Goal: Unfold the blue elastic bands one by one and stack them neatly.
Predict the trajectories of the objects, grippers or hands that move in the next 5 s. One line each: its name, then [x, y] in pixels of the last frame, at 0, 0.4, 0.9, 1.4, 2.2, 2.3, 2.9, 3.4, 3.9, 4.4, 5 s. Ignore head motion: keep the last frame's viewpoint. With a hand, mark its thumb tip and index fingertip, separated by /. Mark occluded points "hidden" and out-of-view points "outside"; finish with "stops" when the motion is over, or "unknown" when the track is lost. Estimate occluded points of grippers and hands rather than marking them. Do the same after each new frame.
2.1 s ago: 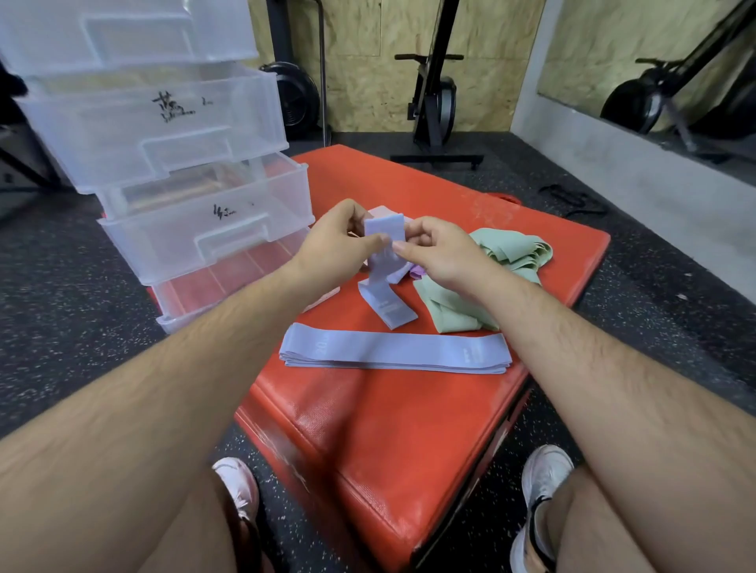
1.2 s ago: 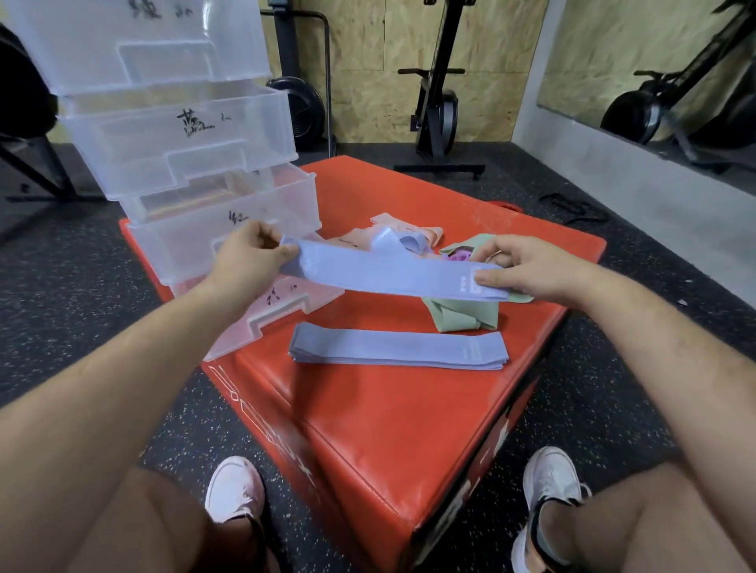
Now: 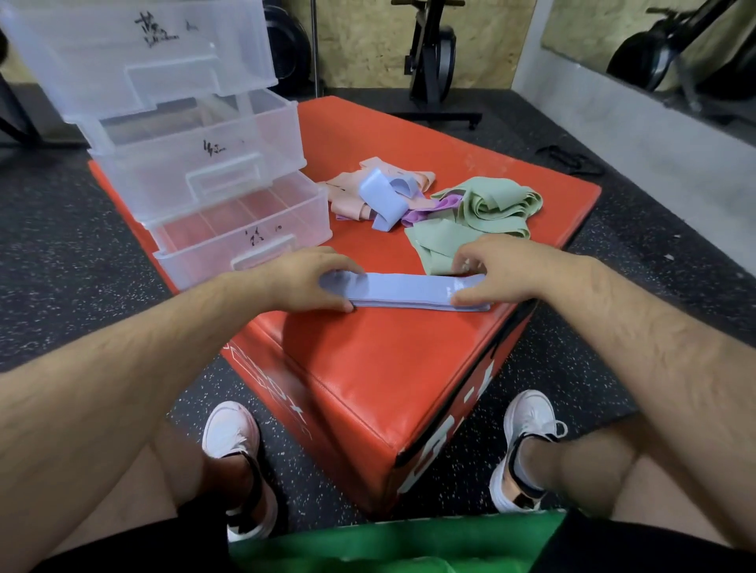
blue elastic band: [386, 196] [386, 196] [387, 180] [388, 197] [375, 207] [373, 199] [379, 209] [386, 289] [385, 287] [386, 286] hidden
stack of blue elastic bands: [399, 302] [399, 302] [399, 302] [399, 302] [399, 302] [399, 302] [399, 302] [399, 302] [385, 292] [386, 292] [413, 291]
left hand: [355, 310]/[359, 275] [394, 245]/[391, 227] [386, 214]/[395, 209] [369, 195]/[380, 173] [362, 186]/[356, 185] [349, 175]/[341, 177] [280, 193]/[278, 195] [289, 279]/[284, 269] [364, 314]/[368, 275] [364, 307]/[372, 276] [408, 306]/[421, 281]
right hand: [453, 299]/[456, 271] [401, 231]/[396, 223] [403, 224]/[385, 215] [388, 190]/[390, 182] [374, 192]/[380, 197] [374, 204]/[386, 206] [458, 217]/[467, 216] [463, 289]/[468, 273] [421, 317]/[418, 273] [415, 310]/[408, 274] [478, 294]/[483, 295]

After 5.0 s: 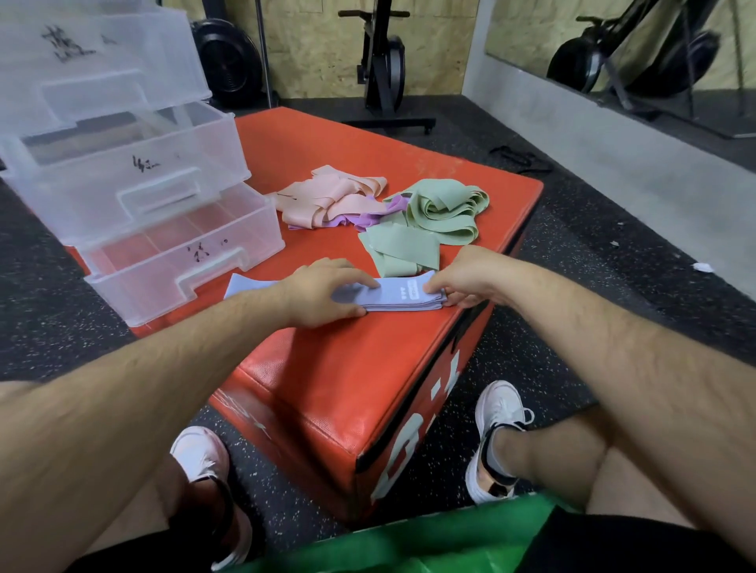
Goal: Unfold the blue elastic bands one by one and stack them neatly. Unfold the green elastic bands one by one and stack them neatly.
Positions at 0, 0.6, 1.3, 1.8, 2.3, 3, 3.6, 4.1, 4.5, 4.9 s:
stack of blue elastic bands: [369, 294] [379, 294] [356, 297] [345, 300] [347, 293] [308, 248] [258, 281] [278, 275] [226, 293] [226, 293]
left hand: [364, 310]/[375, 284] [354, 318]/[368, 289] [302, 318]/[299, 284] [314, 322]/[303, 262] [324, 319]/[320, 283] [300, 261]/[299, 244] [218, 289]/[216, 262] [233, 296]/[237, 293] [313, 256]/[321, 233] [387, 249]/[396, 226]
right hand: [430, 292]/[436, 293] [452, 278]/[467, 275] [314, 278]/[334, 270] [317, 280]/[316, 296] [360, 294]/[370, 270] [319, 222]/[328, 190] [265, 270]/[267, 249] [270, 283]/[265, 273] [330, 237]/[320, 226] [418, 258]/[418, 222]

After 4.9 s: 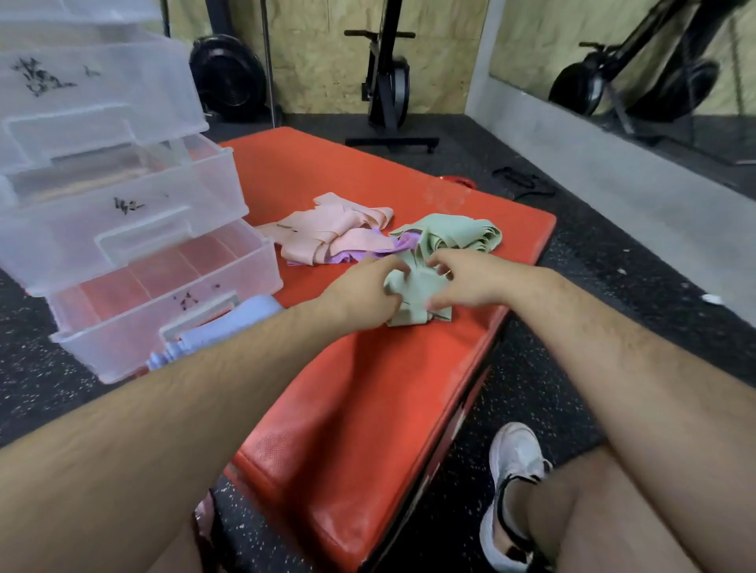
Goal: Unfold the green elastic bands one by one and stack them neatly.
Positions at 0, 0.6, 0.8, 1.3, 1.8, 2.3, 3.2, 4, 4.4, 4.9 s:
green elastic band: [418, 289] [444, 229] [448, 272] [451, 214] [363, 251] [378, 289] [368, 303] [408, 320] [410, 322] [389, 310]
pile of green elastic bands: [451, 240] [427, 264] [447, 245] [450, 256] stops
left hand: [395, 297]/[406, 270] [420, 250]/[398, 227] [412, 331]/[392, 298] [376, 215]/[365, 186] [365, 197]/[358, 213] [372, 244]/[358, 210] [299, 226]/[299, 228] [308, 291]/[314, 288] [312, 301]/[316, 301] [355, 286]/[346, 272]
right hand: [428, 306]/[428, 264] [430, 241]/[440, 247] [422, 267]/[436, 273] [432, 207]/[436, 215] [393, 246]/[400, 256] [381, 217]/[378, 215] [384, 293]/[406, 298] [469, 313]/[460, 298] [480, 316]/[473, 308] [401, 284]/[391, 288]

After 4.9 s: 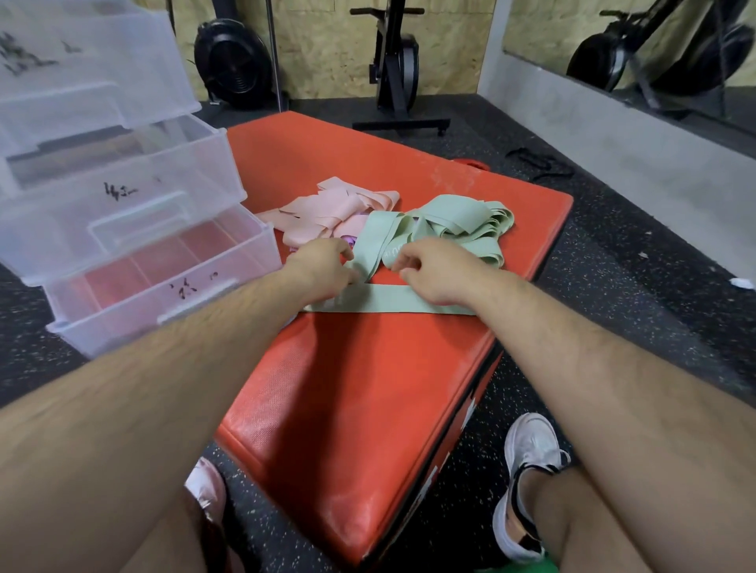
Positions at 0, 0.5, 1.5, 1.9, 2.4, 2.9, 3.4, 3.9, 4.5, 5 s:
green elastic band: [377, 239] [371, 232] [356, 232] [334, 201] [367, 200] [405, 297] [418, 300] [411, 300] [402, 300] [402, 300]
green elastic band: hidden hidden hidden hidden hidden hidden hidden hidden [436, 241] [421, 212]
left hand: [358, 273]/[349, 259] [350, 249]/[356, 227] [340, 206]/[342, 208] [280, 166]/[283, 170] [262, 172]/[264, 179] [320, 272]/[326, 266] [344, 314]/[356, 292] [350, 316]/[359, 290] [423, 252]/[428, 232] [380, 220]/[403, 199]
right hand: [406, 270]/[396, 274] [383, 257]/[368, 233] [350, 219]/[347, 207] [372, 231]/[374, 228] [444, 214]/[451, 207] [483, 286]/[483, 275] [493, 319]/[482, 290] [455, 287]/[450, 263] [457, 244]/[442, 238] [433, 240]/[410, 221]

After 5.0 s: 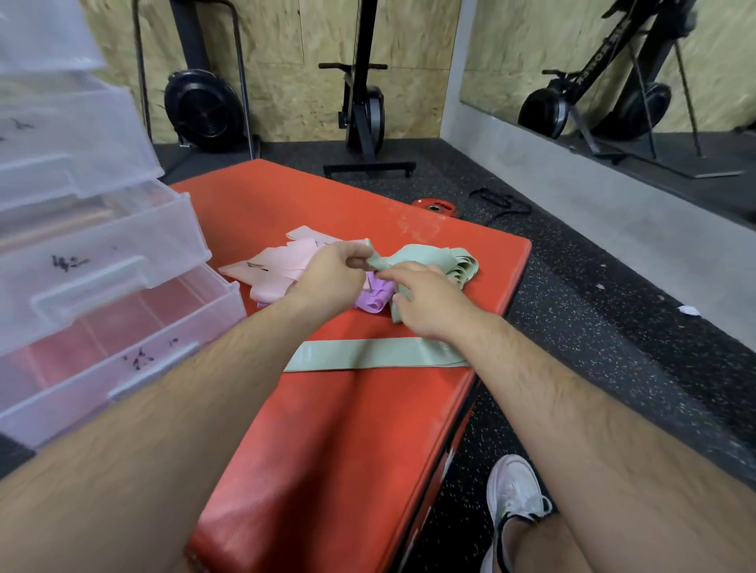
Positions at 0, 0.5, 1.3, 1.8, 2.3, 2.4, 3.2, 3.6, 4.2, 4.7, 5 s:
green elastic band: [387, 266] [354, 285] [345, 300] [337, 306] [306, 311] [307, 304] [339, 330] [366, 370] [382, 387] [366, 378] [366, 378]
left hand: [347, 276]/[370, 254] [301, 240]/[293, 255] [350, 293]/[355, 274] [312, 278]/[296, 268] [307, 277]/[288, 269] [308, 278]/[288, 271] [261, 304]/[273, 302] [285, 336]/[297, 327] [327, 368]/[338, 342] [372, 337]/[370, 311] [399, 311]/[400, 284]
right hand: [400, 293]/[378, 273] [353, 274]/[352, 263] [365, 288]/[342, 265] [378, 323]/[381, 311] [334, 330]/[346, 297] [310, 321]/[323, 291] [438, 306]/[438, 297] [451, 333]/[451, 325] [448, 371]/[429, 336] [432, 312]/[423, 294] [431, 301]/[414, 293]

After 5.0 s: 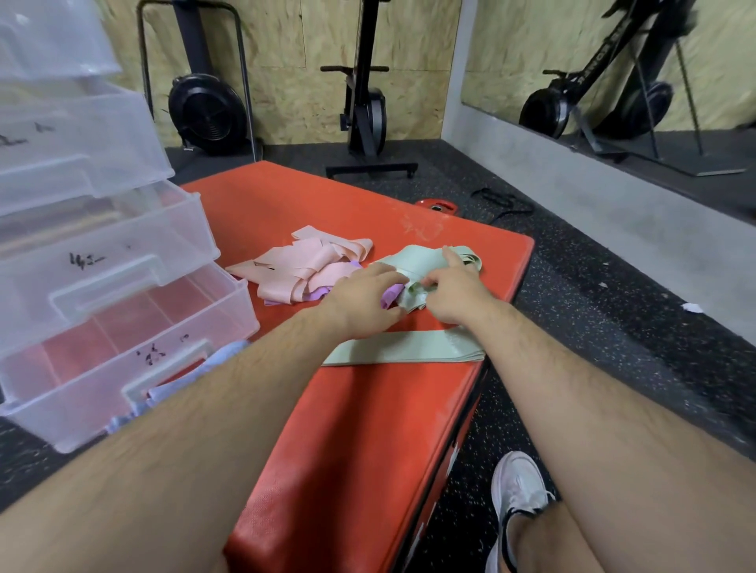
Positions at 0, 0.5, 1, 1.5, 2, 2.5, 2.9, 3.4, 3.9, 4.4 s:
green elastic band: [416, 274] [408, 258] [404, 288] [385, 291] [380, 284] [375, 311] [363, 314] [382, 304] [380, 334] [382, 339]
left hand: [405, 307]/[405, 281] [393, 289]/[391, 253] [380, 272]/[373, 234] [354, 239]/[343, 228] [372, 266]/[370, 236] [353, 243]/[348, 249] [348, 254]/[330, 258] [288, 250]/[278, 254] [302, 313]/[306, 304] [318, 348]/[317, 326]
right hand: [436, 298]/[419, 290] [415, 260]/[398, 257] [397, 256]/[392, 232] [385, 286]/[383, 250] [398, 245]/[396, 229] [372, 256]/[365, 250] [346, 273]/[347, 271] [430, 337]/[429, 329] [452, 321]/[439, 310] [456, 337]/[439, 312]

